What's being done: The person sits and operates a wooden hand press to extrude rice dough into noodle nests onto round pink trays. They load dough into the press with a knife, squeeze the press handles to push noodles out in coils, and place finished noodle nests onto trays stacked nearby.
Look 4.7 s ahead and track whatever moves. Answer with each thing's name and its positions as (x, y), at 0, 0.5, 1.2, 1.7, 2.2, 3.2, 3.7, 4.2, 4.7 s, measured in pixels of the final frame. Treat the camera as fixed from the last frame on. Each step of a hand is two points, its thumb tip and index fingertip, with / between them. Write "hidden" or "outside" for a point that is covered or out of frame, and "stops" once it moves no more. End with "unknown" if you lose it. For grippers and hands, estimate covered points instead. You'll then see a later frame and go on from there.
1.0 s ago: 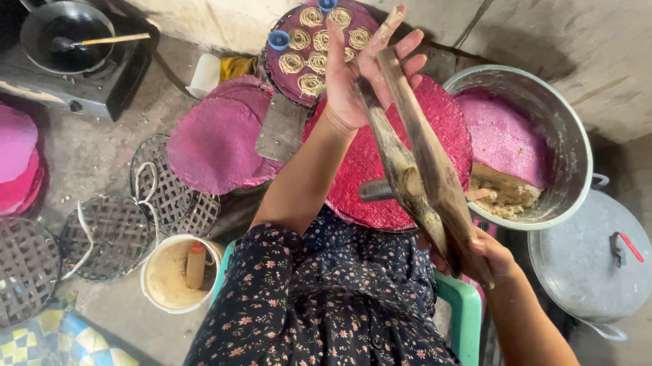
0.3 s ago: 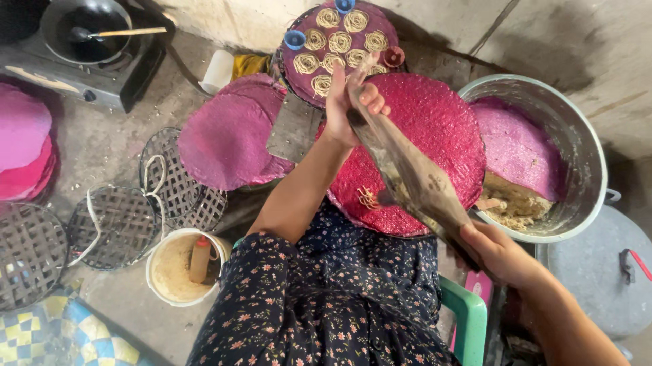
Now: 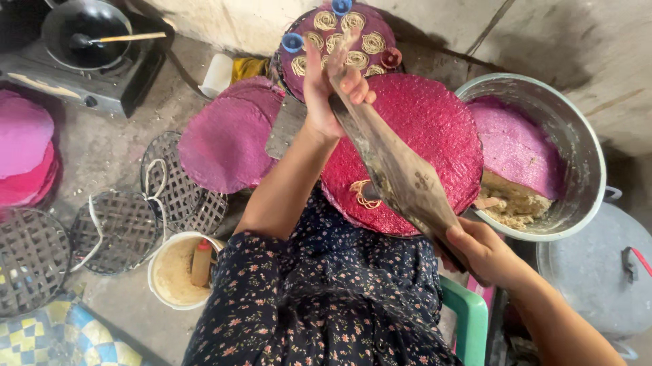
wooden hand press: (401, 177) (401, 180) (422, 190) (458, 171) (402, 149) (382, 130) (379, 144) (395, 137) (403, 126)
left hand: (302, 47)/(357, 31) (292, 41)/(351, 25) (388, 168)/(393, 187) (394, 186)/(384, 184) (305, 11)/outside (253, 8)/outside (248, 20)/(310, 7) (374, 101)/(380, 106) (362, 107)/(365, 130)
right hand: (453, 228)/(440, 240) (452, 234)/(437, 231) (471, 250)/(450, 249) (490, 227)/(468, 234) (450, 190)/(431, 217) (427, 172)/(426, 165) (421, 186)/(420, 177) (431, 183)/(430, 173) (434, 174)/(428, 169)

